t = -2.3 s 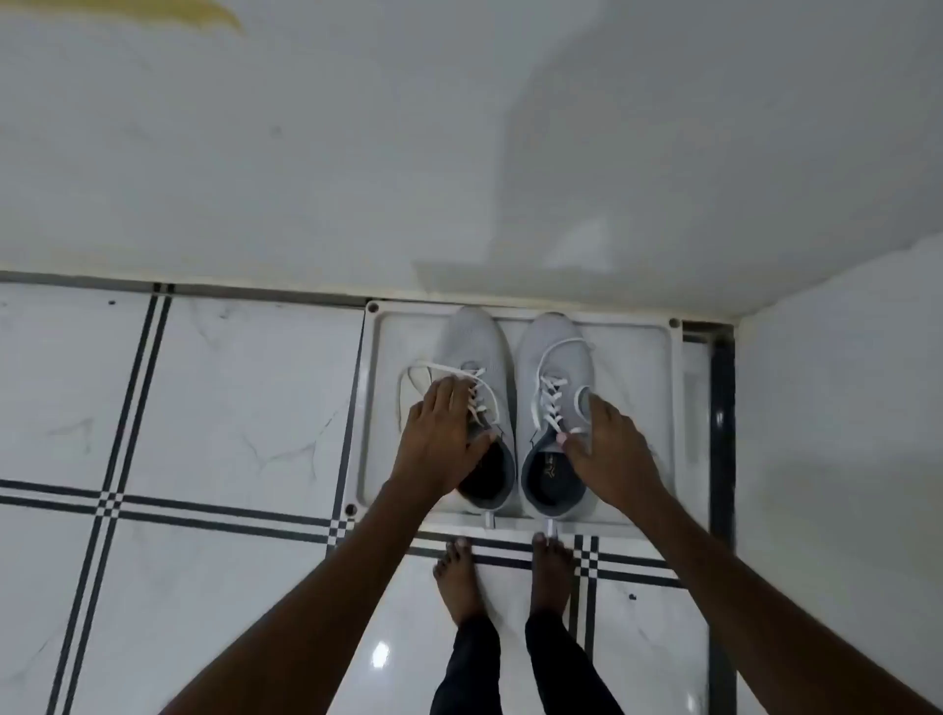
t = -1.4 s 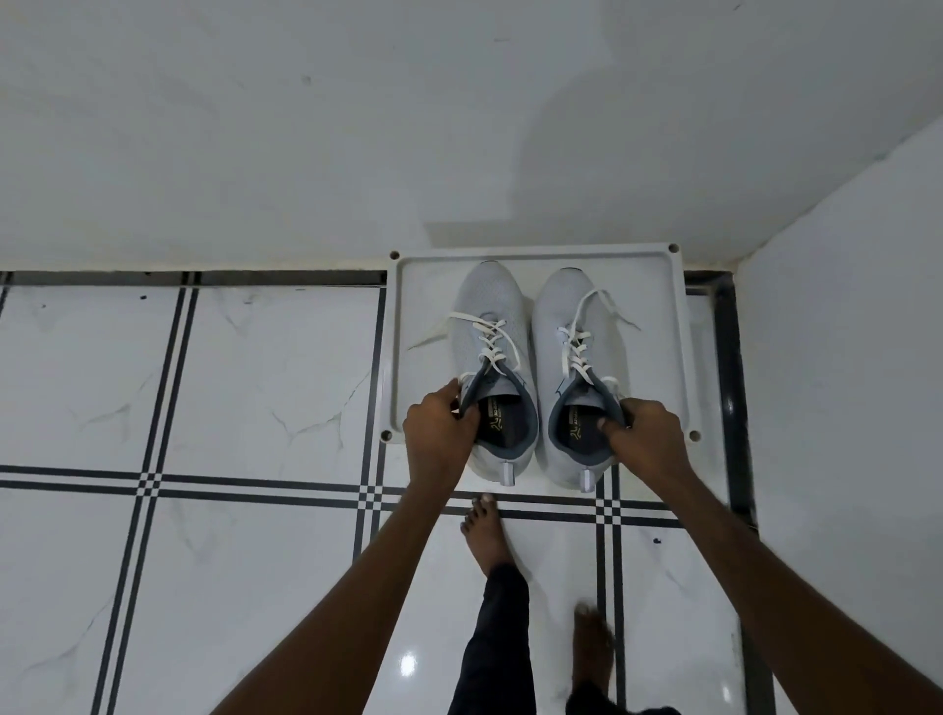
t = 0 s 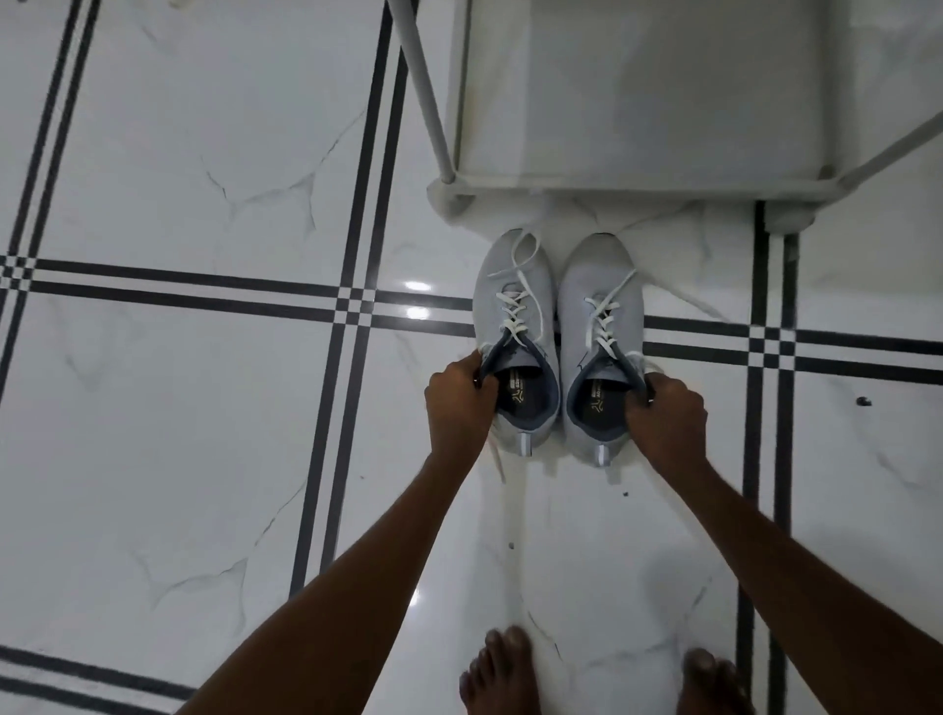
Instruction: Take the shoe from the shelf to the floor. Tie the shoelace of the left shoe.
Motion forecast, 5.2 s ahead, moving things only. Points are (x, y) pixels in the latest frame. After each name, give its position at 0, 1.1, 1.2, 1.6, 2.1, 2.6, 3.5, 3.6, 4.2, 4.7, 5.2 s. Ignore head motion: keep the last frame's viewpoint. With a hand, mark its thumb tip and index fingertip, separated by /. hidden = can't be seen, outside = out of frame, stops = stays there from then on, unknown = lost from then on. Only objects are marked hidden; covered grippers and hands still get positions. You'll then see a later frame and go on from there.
grey sneaker with white laces: (517, 339) (441, 354) (431, 357) (429, 363) (428, 357) (427, 358) (417, 377) stops
left hand: (481, 379)/(488, 377) (415, 349)/(398, 353) (398, 348)/(385, 349) (404, 334)/(411, 347) (358, 333)/(338, 337) (393, 319)/(405, 321) (411, 338)/(428, 340) (425, 349)/(430, 356) (385, 321)/(387, 315) (350, 344)/(367, 348) (358, 335)/(380, 330)
right hand: (637, 397)/(636, 405) (505, 319)/(503, 324) (503, 315)/(503, 322) (508, 334)/(500, 302) (449, 348)/(452, 367) (446, 323)/(435, 324) (436, 298)/(426, 306) (416, 300)/(408, 309) (405, 332)/(382, 334) (505, 286)/(502, 301) (437, 365)/(432, 366)

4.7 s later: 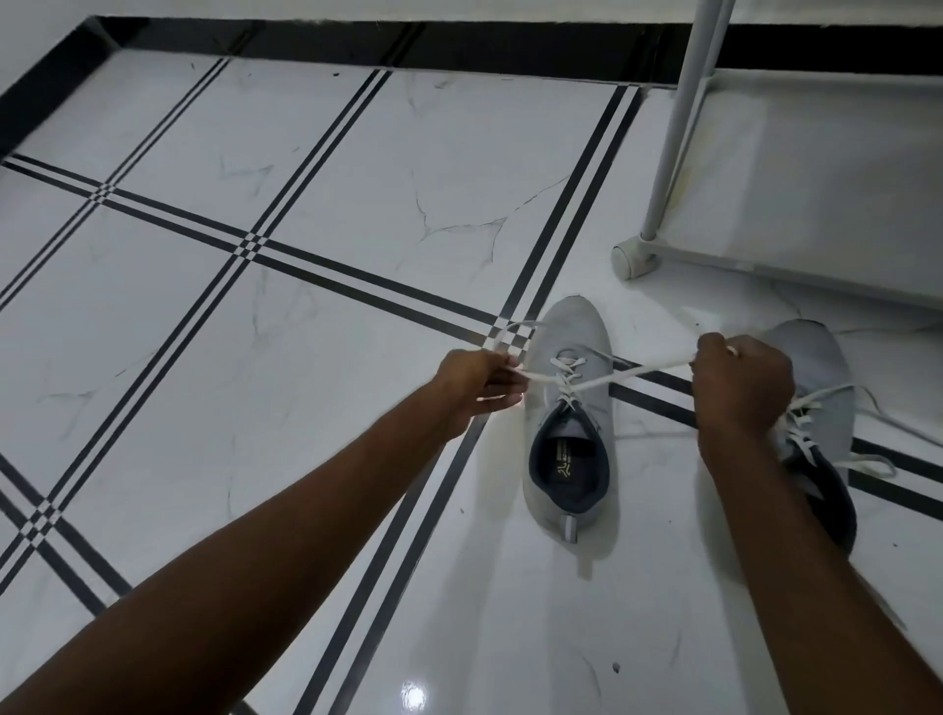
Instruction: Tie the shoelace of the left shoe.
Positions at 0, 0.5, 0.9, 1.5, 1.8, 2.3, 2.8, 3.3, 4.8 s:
left hand: (507, 361)/(522, 370) (520, 353)/(544, 353) (497, 387)/(520, 394) (549, 422)/(541, 414) (532, 407)/(540, 411) (521, 425)/(531, 426) (508, 399)/(515, 405) (563, 370)/(570, 378) (582, 408)/(583, 404)
right hand: (703, 342)/(691, 360) (593, 409)/(588, 408) (668, 448)/(654, 429) (588, 416)/(582, 413) (589, 411)/(589, 415) (610, 426)/(601, 427) (632, 433)/(629, 431) (587, 392)/(578, 385) (599, 413)/(581, 408)

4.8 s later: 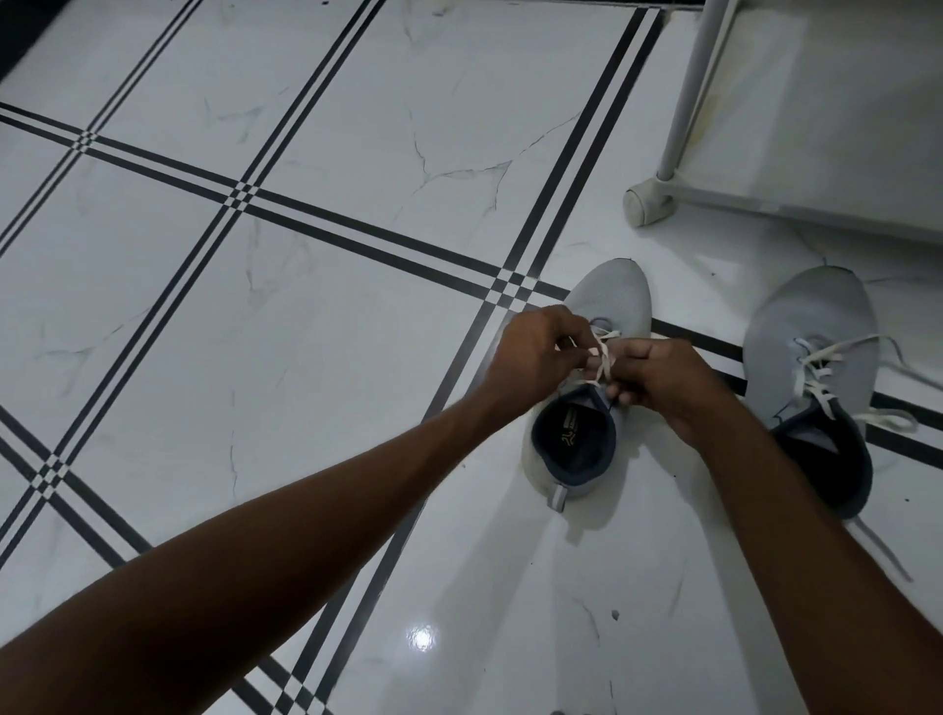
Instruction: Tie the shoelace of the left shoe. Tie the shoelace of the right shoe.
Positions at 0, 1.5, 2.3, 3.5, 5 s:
grey sneaker with white laces: (812, 394) (812, 394) (812, 394) (844, 413) (899, 419)
left hand: (588, 360)/(589, 356) (546, 366)/(554, 368) (632, 261)/(652, 273) (740, 386)/(737, 400) (906, 353)/(892, 346)
right hand: (605, 366)/(587, 361) (633, 347)/(630, 347) (700, 290)/(691, 307) (913, 462)/(894, 441) (922, 281)/(887, 289)

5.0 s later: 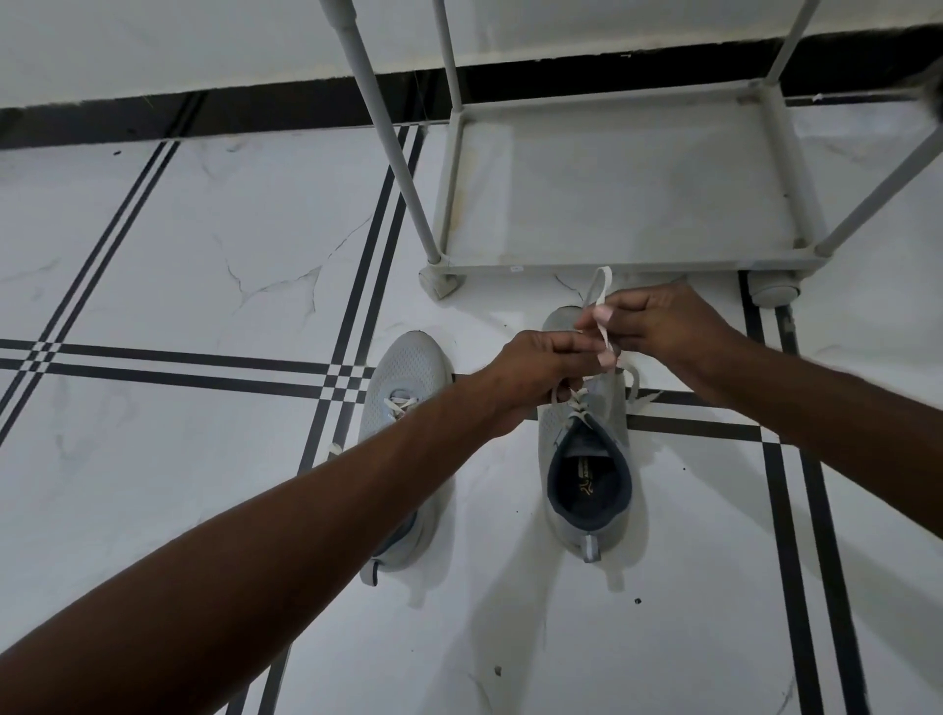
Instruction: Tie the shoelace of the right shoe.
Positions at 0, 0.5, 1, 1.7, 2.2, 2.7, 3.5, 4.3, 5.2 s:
left hand: (607, 367)/(606, 361) (572, 368)/(579, 359) (572, 351)/(586, 338) (507, 399)/(484, 379) (548, 419)/(545, 417) (516, 446)/(517, 445) (570, 383)/(574, 388) (569, 401)/(578, 397) (567, 401)/(566, 399)
right hand: (594, 313)/(579, 323) (586, 374)/(570, 383) (582, 358)/(582, 368) (654, 388)/(634, 366) (632, 415)/(620, 419) (654, 435)/(643, 436) (593, 413)/(590, 417) (579, 393)/(570, 378) (596, 408)/(572, 407)

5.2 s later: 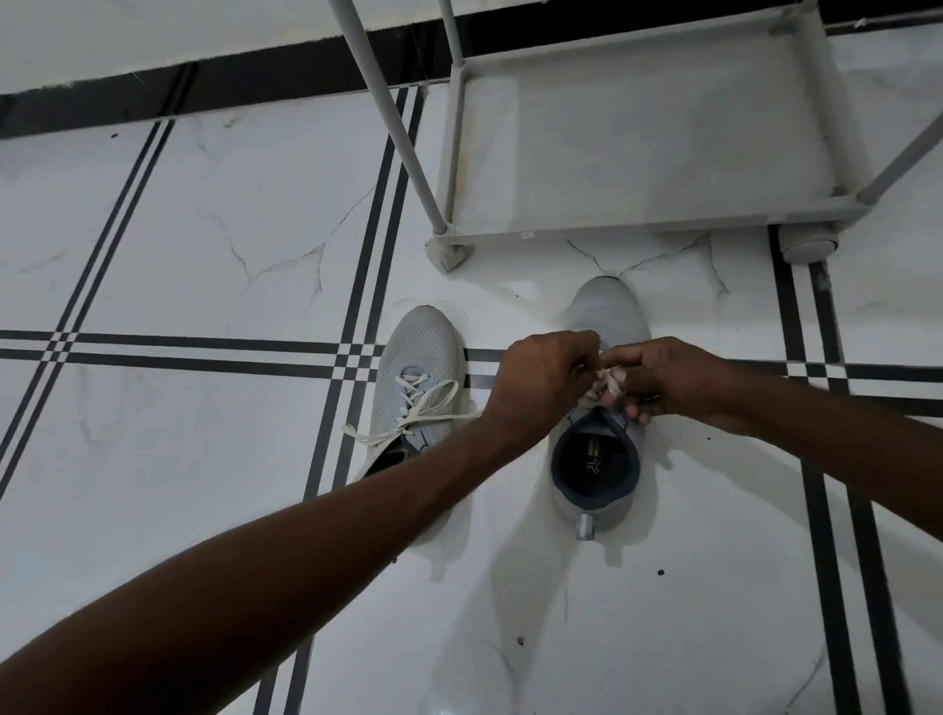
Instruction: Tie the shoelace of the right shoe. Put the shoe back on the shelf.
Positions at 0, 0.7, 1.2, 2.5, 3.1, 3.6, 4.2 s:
grey sneaker with white laces: (414, 416) (414, 416) (414, 416) (416, 424) (450, 400) hidden hidden
grey sneaker with white laces: (600, 404) (603, 396) (603, 398) (596, 400) (552, 385) (600, 197) hidden
left hand: (582, 373)/(581, 371) (569, 375)/(561, 377) (583, 365)/(588, 376) (424, 472)/(385, 431) (441, 446)/(435, 436) (188, 374)/(231, 236) unknown
right hand: (613, 379)/(588, 379) (644, 344)/(622, 337) (637, 344)/(619, 343) (575, 471)/(609, 442) (577, 441)/(585, 410) (714, 339)/(705, 244) unknown

